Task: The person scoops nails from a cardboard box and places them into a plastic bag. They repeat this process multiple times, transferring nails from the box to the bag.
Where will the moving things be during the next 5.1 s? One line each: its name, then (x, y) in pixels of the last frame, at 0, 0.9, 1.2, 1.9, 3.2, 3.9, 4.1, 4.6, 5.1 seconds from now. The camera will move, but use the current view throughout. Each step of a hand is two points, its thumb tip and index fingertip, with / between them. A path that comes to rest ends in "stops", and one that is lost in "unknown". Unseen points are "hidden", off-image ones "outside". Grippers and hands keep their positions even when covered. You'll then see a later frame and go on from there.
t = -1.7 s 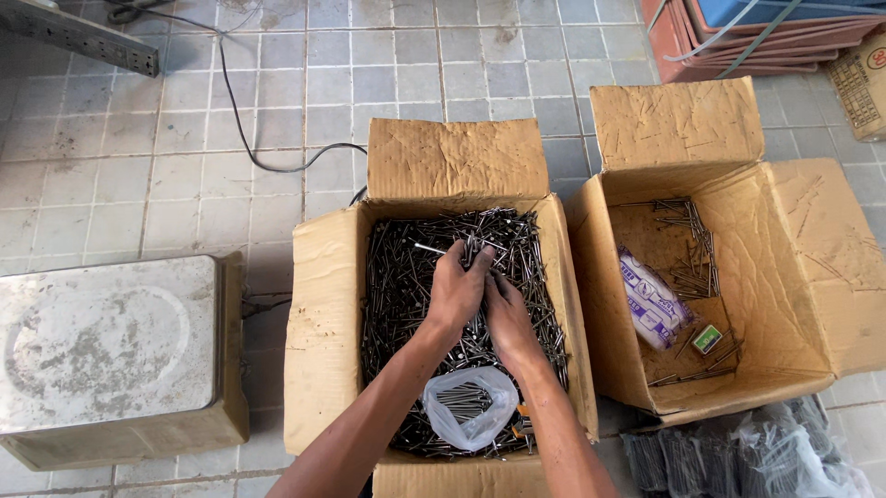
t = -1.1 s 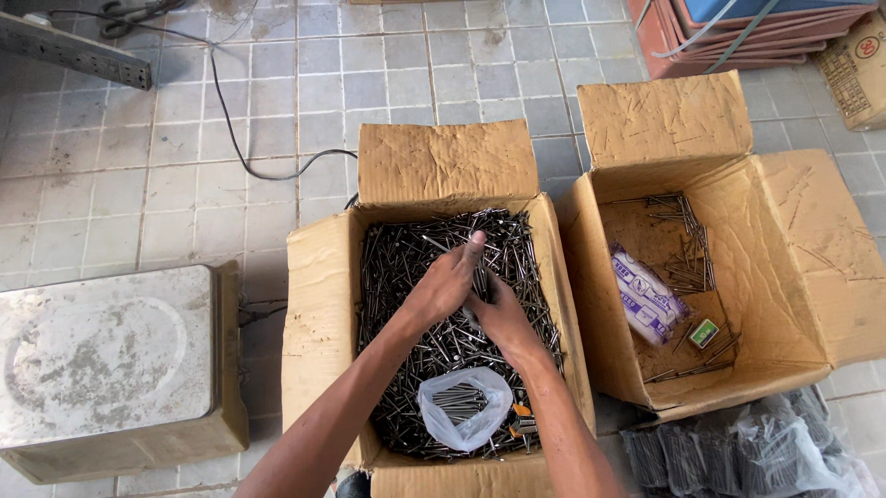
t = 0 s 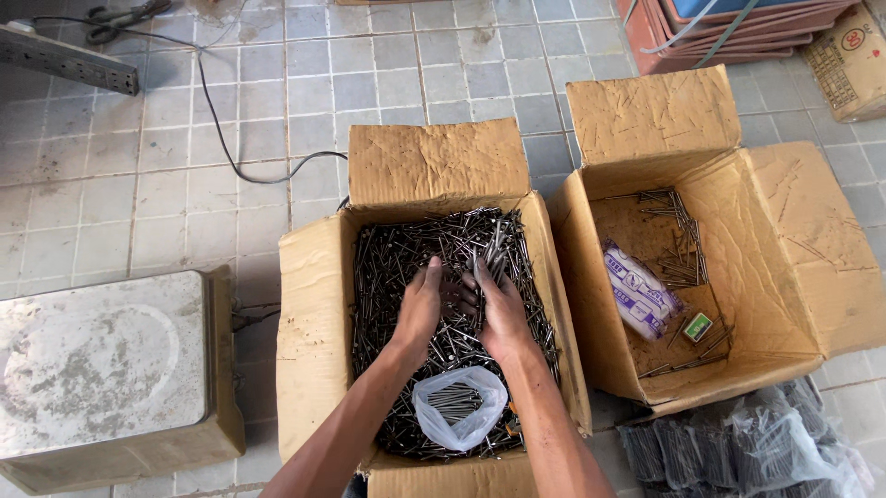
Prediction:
clear plastic bag: (460, 407) (460, 407) (460, 407) (460, 407) (440, 402) (448, 407) (452, 401) (457, 403) (458, 409)
bunch of steel nails: (486, 268) (494, 260) (488, 267) (508, 312) hidden hidden hidden hidden hidden
left hand: (438, 264)/(445, 275) (412, 288)/(440, 303) (441, 270)/(472, 286) (472, 321)/(468, 302) (412, 403)/(412, 397) (434, 430)/(431, 413) (438, 432)/(436, 412) (436, 431)/(434, 411) (423, 412)/(423, 400)
right hand: (478, 266)/(470, 273) (460, 245)/(463, 252) (445, 263)/(461, 264) (493, 300)/(476, 315) (447, 422)/(430, 403) (425, 419)/(436, 431) (449, 405)/(459, 419) (467, 422)/(463, 427) (492, 417)/(489, 415)

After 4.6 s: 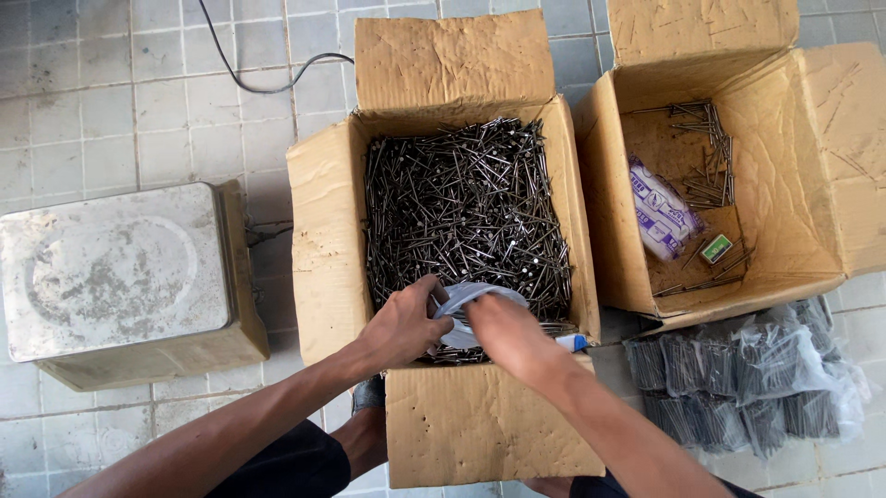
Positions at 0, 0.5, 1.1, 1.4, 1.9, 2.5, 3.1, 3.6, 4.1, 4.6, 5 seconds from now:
clear plastic bag: (469, 311) (470, 317) (471, 331) stops
left hand: (449, 333)/(447, 316) (437, 315)/(437, 305) (438, 332)/(432, 328) (469, 322)/(435, 327) (399, 251)/(412, 244) (400, 250)/(414, 240) (400, 246)/(414, 236) (400, 243)/(413, 233) (403, 240)/(413, 231) (402, 233)/(410, 229) (404, 227)/(410, 226)
right hand: (479, 329)/(475, 333) (504, 321)/(501, 320) (503, 341)/(496, 334) (544, 271)/(545, 255) (437, 268)/(439, 207) (439, 295)/(432, 225) (441, 287)/(441, 234) (436, 285)/(432, 242) (428, 281)/(433, 251) (444, 281)/(442, 259) (460, 275)/(454, 258)

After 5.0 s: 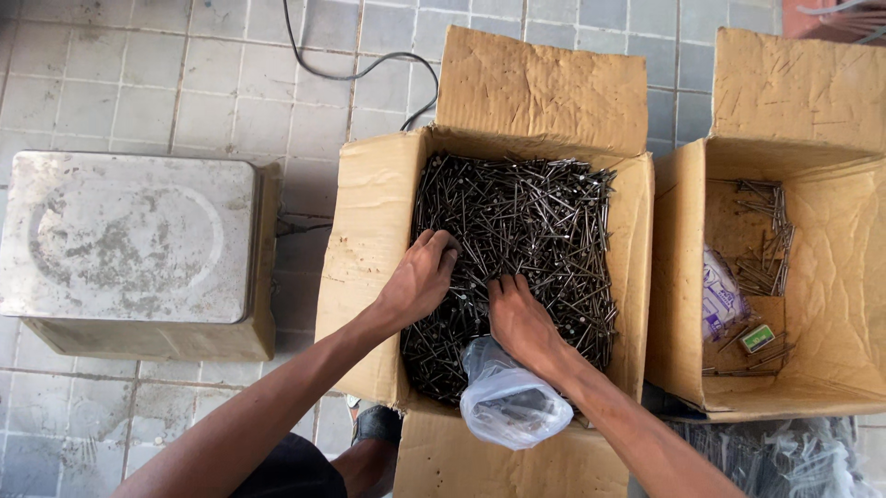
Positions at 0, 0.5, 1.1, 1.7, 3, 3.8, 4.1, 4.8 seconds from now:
bunch of steel nails: hidden (547, 269) (545, 243) (535, 237) (542, 231) (555, 248) (554, 244) (569, 251)
left hand: (456, 258)/(460, 257) (476, 255)/(471, 251) (555, 233)/(521, 227) (515, 209)/(529, 215) (536, 218)/(548, 216) (570, 212)/(570, 210) (576, 212)/(581, 206) (575, 240)/(576, 210)
right hand: (497, 315)/(493, 296) (541, 285)/(537, 289) (547, 259)/(545, 253) (543, 256)/(530, 246) (549, 244)/(545, 237) (553, 249)/(536, 245) (550, 255)/(544, 235) (553, 258)/(533, 250)

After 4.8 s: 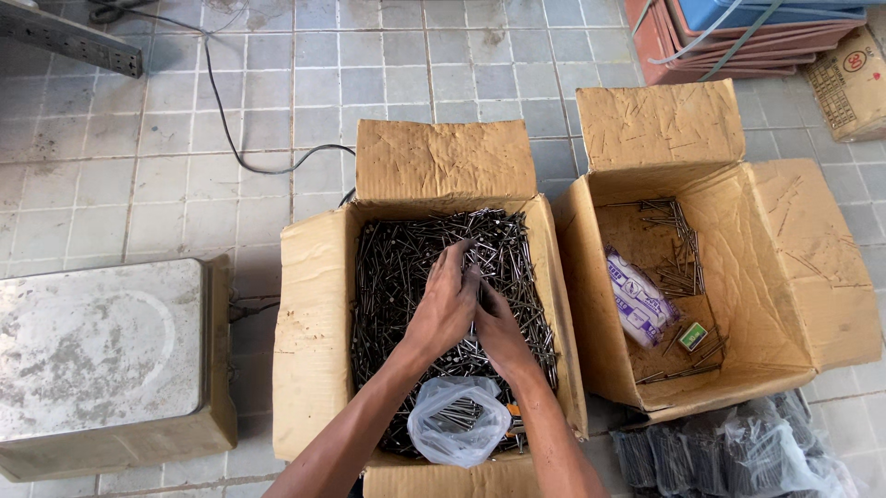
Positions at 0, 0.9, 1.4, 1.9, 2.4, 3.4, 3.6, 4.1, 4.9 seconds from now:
clear plastic bag: (458, 421) (458, 421) (458, 421) (458, 421) (458, 421) (438, 412) (442, 410) (448, 416) (442, 423)
bunch of steel nails: (473, 285) (509, 259) (501, 274) (496, 283) (487, 287) (459, 401) (445, 398) hidden hidden
left hand: (475, 275)/(475, 250) (463, 283)/(488, 301) (472, 262)/(497, 280) (466, 267)/(481, 296) (472, 259)/(505, 270) (433, 403)/(433, 387) (427, 404)/(432, 383) (427, 427)/(439, 396) (422, 402)/(426, 400)
right hand: (461, 294)/(445, 289) (486, 248)/(486, 284) (472, 268)/(485, 263) (463, 272)/(466, 280) (476, 266)/(474, 281) (437, 394)/(438, 411) (425, 392)/(425, 399) (446, 411)/(448, 423) (463, 364)/(451, 337)

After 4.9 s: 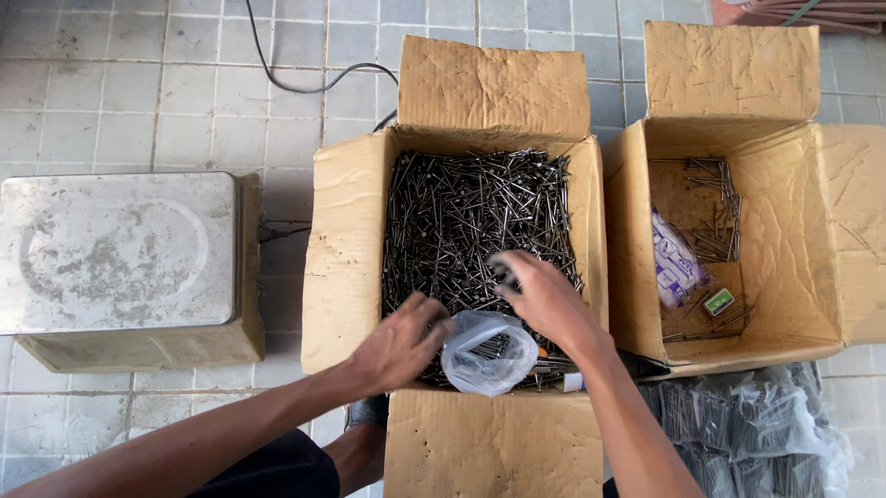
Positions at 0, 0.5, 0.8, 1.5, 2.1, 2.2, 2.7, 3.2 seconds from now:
bunch of steel nails: hidden hidden hidden hidden hidden hidden (462, 240) (508, 234)
left hand: (456, 332)/(458, 332) (419, 312)/(437, 297) (418, 323)/(432, 318) (409, 303)/(429, 271) (414, 289)/(431, 260) (416, 286)/(429, 256) (413, 264)/(426, 242) (489, 222)/(494, 224)
right hand: (499, 300)/(488, 274) (448, 251)/(456, 224) (411, 291)/(433, 250) (431, 293)/(431, 259) (437, 291)/(427, 264) (438, 296)/(429, 269) (465, 271)/(462, 264) (511, 244)/(507, 235)

